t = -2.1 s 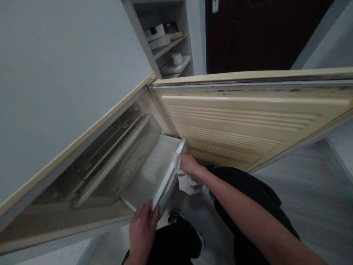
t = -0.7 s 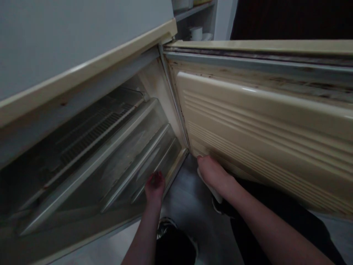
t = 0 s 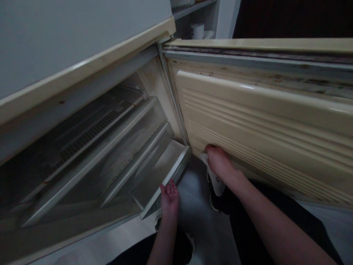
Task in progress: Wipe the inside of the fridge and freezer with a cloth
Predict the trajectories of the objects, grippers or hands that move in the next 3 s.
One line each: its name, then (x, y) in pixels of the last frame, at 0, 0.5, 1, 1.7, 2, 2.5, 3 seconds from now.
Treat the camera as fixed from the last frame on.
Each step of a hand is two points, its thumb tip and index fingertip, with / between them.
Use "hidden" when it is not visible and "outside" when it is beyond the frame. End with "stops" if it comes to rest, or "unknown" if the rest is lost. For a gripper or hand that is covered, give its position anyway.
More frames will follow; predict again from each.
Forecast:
white cloth: (214, 179) (202, 172) (192, 191) (161, 183) (173, 175) (161, 184) (211, 185)
left hand: (163, 184)/(166, 180) (172, 185)/(176, 182) (186, 200)/(175, 173) (150, 183)/(151, 175) (141, 169)/(144, 166) (147, 172)/(137, 167) (165, 200)/(160, 189)
right hand: (213, 155)/(207, 155) (201, 149)/(195, 148) (183, 171)/(173, 168) (183, 180)/(176, 175) (189, 149)/(177, 163) (188, 184)/(184, 183) (201, 169)/(206, 172)

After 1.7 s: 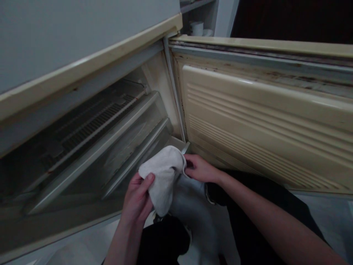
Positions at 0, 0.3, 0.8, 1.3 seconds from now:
white cloth: (163, 175) (174, 168) (162, 177) (209, 177)
shallow clear-fronted freezer drawer: (178, 144) (178, 144) (178, 144) (167, 172)
left hand: (154, 174)/(153, 167) (143, 161)/(146, 159) (148, 165)/(138, 162) (163, 194)/(159, 183)
right hand: (183, 173)/(177, 168) (190, 143)/(177, 156) (188, 177)/(185, 175) (200, 162)/(205, 165)

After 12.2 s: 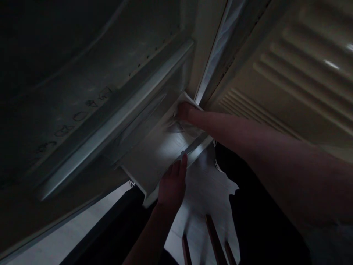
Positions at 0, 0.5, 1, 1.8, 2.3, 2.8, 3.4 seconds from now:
white cloth: hidden hidden (187, 148) (194, 176) (160, 149) (189, 178) hidden
shallow clear-fronted freezer drawer: (168, 152) (168, 153) (170, 156) (172, 153) (153, 138) (150, 151) (150, 151)
left hand: (180, 171)/(185, 156) (180, 170)/(185, 155) (181, 169)/(184, 155) (194, 197)/(195, 179) (199, 195)/(202, 179) (185, 179)/(189, 169) (200, 195)/(201, 176)

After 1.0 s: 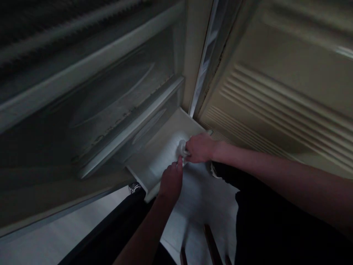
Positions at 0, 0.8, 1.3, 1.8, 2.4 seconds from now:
white cloth: (181, 150) (188, 175) (160, 154) (183, 172) (168, 1)
shallow clear-fronted freezer drawer: (168, 156) (170, 151) (155, 142) stops
left hand: (177, 170)/(180, 158) (185, 181)/(186, 168) (189, 181)/(192, 170) (178, 168)/(182, 163) (184, 164)/(187, 159)
right hand: (187, 159)/(191, 152) (172, 162)/(172, 164) (154, 150)/(154, 138) (167, 150)/(169, 146) outside

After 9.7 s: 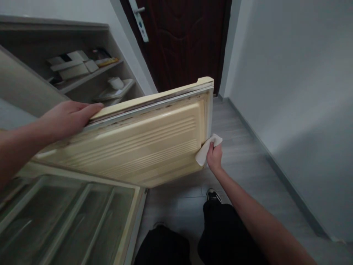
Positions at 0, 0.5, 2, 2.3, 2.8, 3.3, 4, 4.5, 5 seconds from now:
white cloth: (206, 149) (206, 175) (131, 151) (115, 157) (70, 239) (197, 158) (168, 162) (144, 168) (106, 212)
cream freezer door: (149, 140) (150, 139) (163, 142) (161, 144) (159, 148) (155, 151) (154, 147) (156, 142) (154, 144)
left hand: (100, 102)/(91, 120) (100, 102)/(93, 119) (104, 104)/(108, 117) (104, 105)/(109, 117) (101, 106)/(108, 117) (103, 106)/(109, 115) (104, 105)/(108, 116) (104, 105)/(106, 117) (101, 105)/(104, 115)
right hand: (211, 143)/(211, 140) (209, 165)/(210, 166) (95, 159)/(95, 161) (70, 168)/(68, 167) (92, 202)/(97, 196) (199, 156)/(198, 155) (168, 161)/(163, 165) (131, 173)/(124, 175) (123, 190)/(121, 190)

